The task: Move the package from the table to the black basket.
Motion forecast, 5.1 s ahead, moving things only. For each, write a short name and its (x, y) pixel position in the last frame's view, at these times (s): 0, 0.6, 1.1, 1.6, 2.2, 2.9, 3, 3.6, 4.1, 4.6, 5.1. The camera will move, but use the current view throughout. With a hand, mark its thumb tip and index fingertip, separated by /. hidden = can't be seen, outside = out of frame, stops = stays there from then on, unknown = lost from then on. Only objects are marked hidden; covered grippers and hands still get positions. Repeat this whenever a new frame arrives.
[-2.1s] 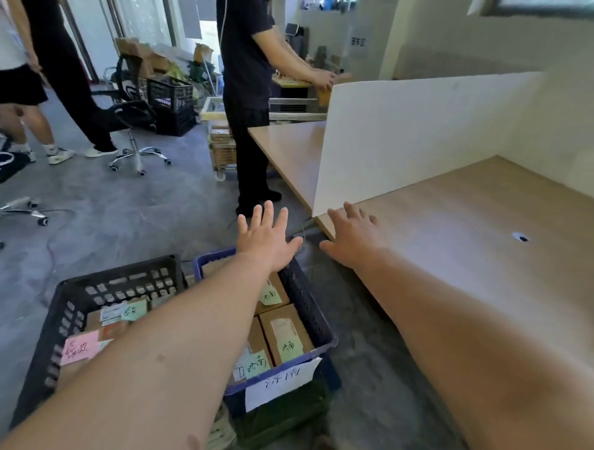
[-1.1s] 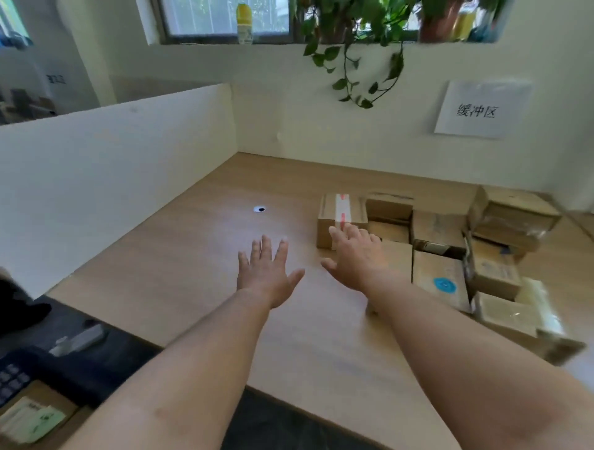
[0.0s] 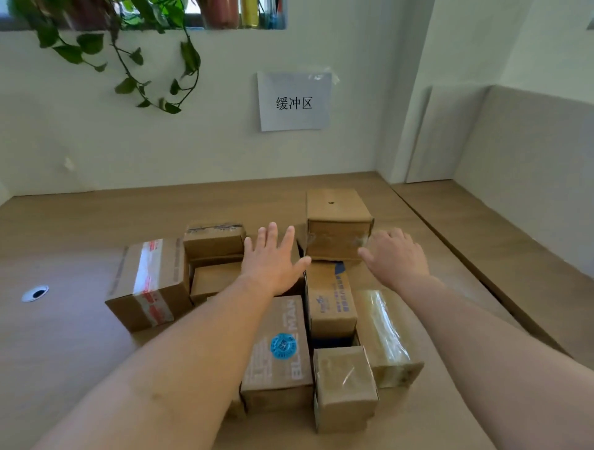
brown box with green note and slanted white label: (338, 223) (336, 217) (320, 210) (209, 295) outside hidden hidden hidden hidden hidden hidden
left hand: (307, 254)/(291, 222) (326, 212)/(300, 201) (304, 236)/(293, 221) (183, 294)/(164, 284) outside unknown
right hand: (362, 245)/(374, 238) (354, 210)/(368, 205) (344, 240)/(356, 198) (229, 283)/(241, 259) outside unknown

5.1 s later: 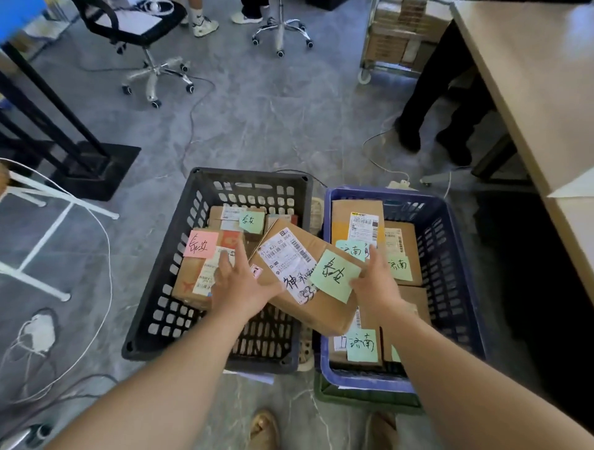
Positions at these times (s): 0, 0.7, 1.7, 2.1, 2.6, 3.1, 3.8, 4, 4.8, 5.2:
brown box with green note and slanted white label: (309, 276) (263, 218) (222, 202) (222, 206) (227, 206) (228, 229) (223, 231) (222, 232) (224, 202) (225, 204)
left hand: (282, 284)/(236, 235) (232, 249)/(218, 207) (204, 226)/(199, 197) (201, 227)/(203, 208) (217, 227)/(210, 204) (212, 243)/(210, 233) (210, 250)/(202, 230) (211, 252)/(202, 231) (214, 230)/(211, 205) (213, 231)/(210, 204)
right hand: (354, 279)/(370, 241) (302, 247)/(311, 212) (258, 226)/(269, 201) (257, 225)/(264, 208) (257, 228)/(266, 204) (258, 256)/(269, 229) (256, 262)/(267, 234) (256, 261)/(265, 233) (255, 225)/(265, 202) (258, 226)/(267, 201)

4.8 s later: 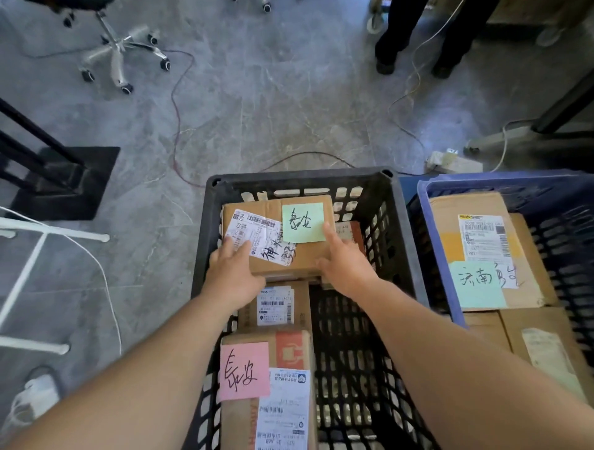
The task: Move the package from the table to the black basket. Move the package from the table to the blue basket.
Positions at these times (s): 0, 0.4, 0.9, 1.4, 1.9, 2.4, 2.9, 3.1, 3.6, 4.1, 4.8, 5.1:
brown box with pink note and red print: (267, 394) (267, 394) (267, 394) (269, 394) (265, 321) (275, 334) (253, 301) (246, 290) stops
left hand: (260, 274)/(245, 233) (259, 276)/(244, 233) (264, 344)/(236, 295) (261, 426)/(229, 373) (250, 348)/(242, 318) (301, 343)/(273, 281) outside unknown
right hand: (321, 257)/(326, 217) (324, 258)/(329, 216) (316, 331)/(336, 303) (306, 443)/(290, 373) (300, 365)/(290, 310) (366, 339)/(344, 283) unknown

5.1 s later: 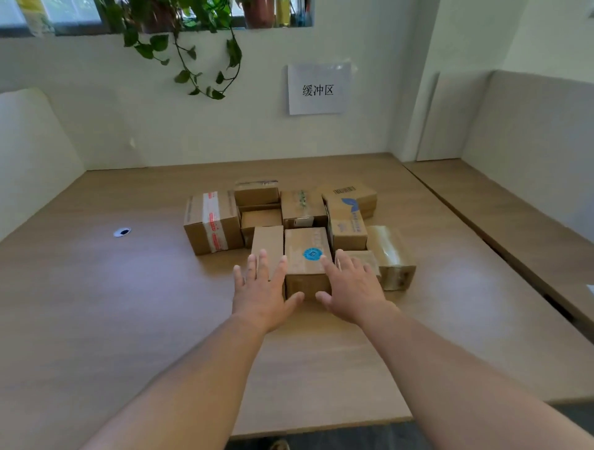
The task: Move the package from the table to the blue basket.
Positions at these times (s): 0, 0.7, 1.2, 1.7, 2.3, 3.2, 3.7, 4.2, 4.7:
narrow brown box with green note: (267, 247) (267, 247) (251, 256) (239, 271) (157, 335) outside hidden hidden outside
left hand: (301, 289)/(282, 252) (268, 251)/(254, 233) (246, 255)/(232, 242) (239, 277)/(222, 259) (94, 289)/(107, 312) outside unknown
right hand: (316, 291)/(322, 251) (281, 250)/(282, 242) (252, 252)/(260, 237) (244, 280)/(257, 242) (132, 275)/(162, 295) outside outside outside outside

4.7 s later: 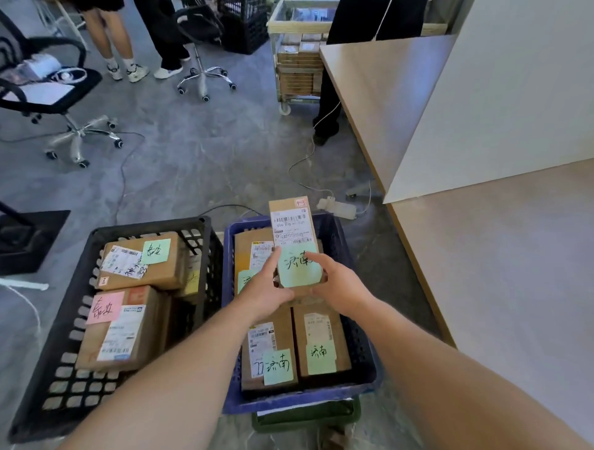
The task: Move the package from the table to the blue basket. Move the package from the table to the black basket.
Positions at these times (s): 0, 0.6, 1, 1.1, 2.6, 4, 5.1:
narrow brown box with green note: (296, 243) (288, 269) (285, 309) (278, 322) (258, 349) stops
left hand: (293, 293)/(276, 244) (290, 310)/(273, 270) (279, 356)/(269, 306) (272, 372)/(260, 317) (276, 300)/(273, 258) unknown
right hand: (311, 287)/(308, 249) (306, 303)/(299, 271) (299, 354)/(294, 316) (289, 367)/(285, 329) (311, 313)/(319, 270) unknown

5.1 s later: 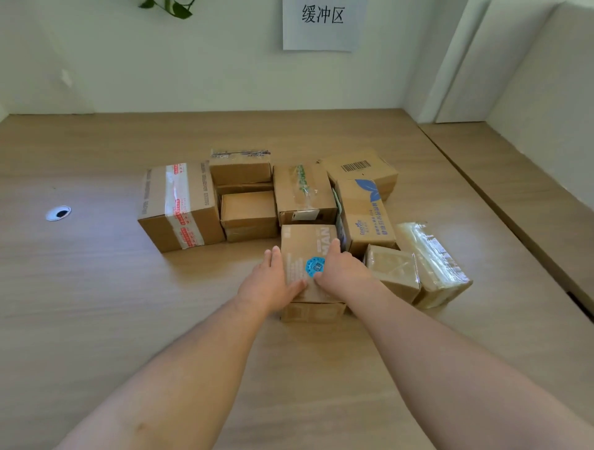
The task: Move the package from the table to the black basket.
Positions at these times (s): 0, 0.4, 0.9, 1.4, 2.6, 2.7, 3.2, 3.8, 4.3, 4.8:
brown box with round blue sticker and yellow note: (311, 269) (304, 272) (258, 340) (106, 433) hidden hidden hidden hidden hidden hidden
left hand: (306, 278)/(273, 241) (299, 294)/(261, 244) (221, 278)/(203, 287) (73, 432)/(31, 355) unknown
right hand: (318, 273)/(338, 235) (310, 284)/(339, 246) (279, 260)/(297, 275) (168, 386)/(167, 293) unknown

